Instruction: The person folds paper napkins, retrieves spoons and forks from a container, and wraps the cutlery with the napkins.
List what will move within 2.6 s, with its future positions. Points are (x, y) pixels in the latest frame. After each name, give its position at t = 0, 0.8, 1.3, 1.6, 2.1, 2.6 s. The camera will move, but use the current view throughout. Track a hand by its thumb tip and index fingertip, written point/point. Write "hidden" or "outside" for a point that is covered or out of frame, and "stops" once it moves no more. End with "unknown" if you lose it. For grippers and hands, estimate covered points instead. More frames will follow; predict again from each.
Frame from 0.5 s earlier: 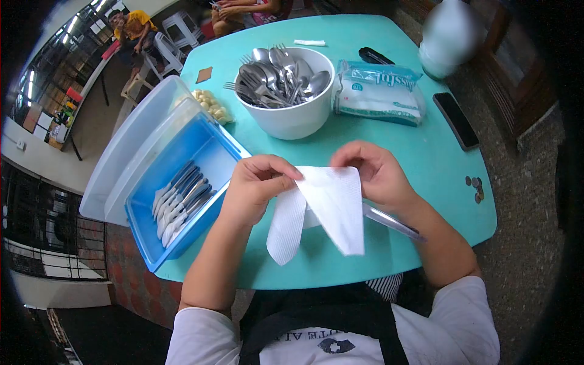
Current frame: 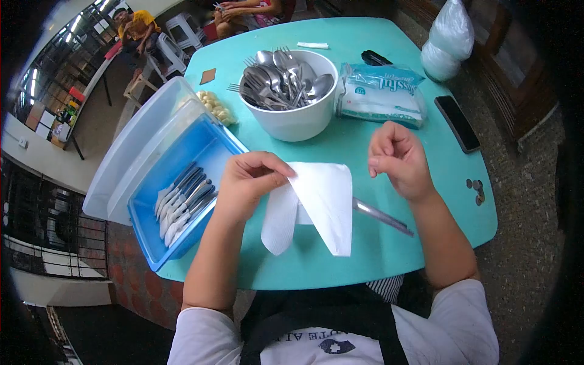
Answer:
white paper napkin: (312, 199) (329, 236) (337, 257) (342, 260) (342, 238) (337, 178)
metal spoon and fork pair: (361, 207) (366, 250) (382, 263) (384, 262) (382, 234) (360, 147)
left hand: (285, 179)/(288, 174) (321, 217)/(327, 215) (328, 218)/(325, 218) (335, 240)/(329, 236) (325, 222)/(322, 220) (316, 173)/(316, 180)
right hand: (370, 163)/(391, 154) (340, 220)/(345, 215) (340, 245)/(356, 240) (341, 245)/(359, 239) (351, 219)/(361, 217) (368, 169)/(373, 164)

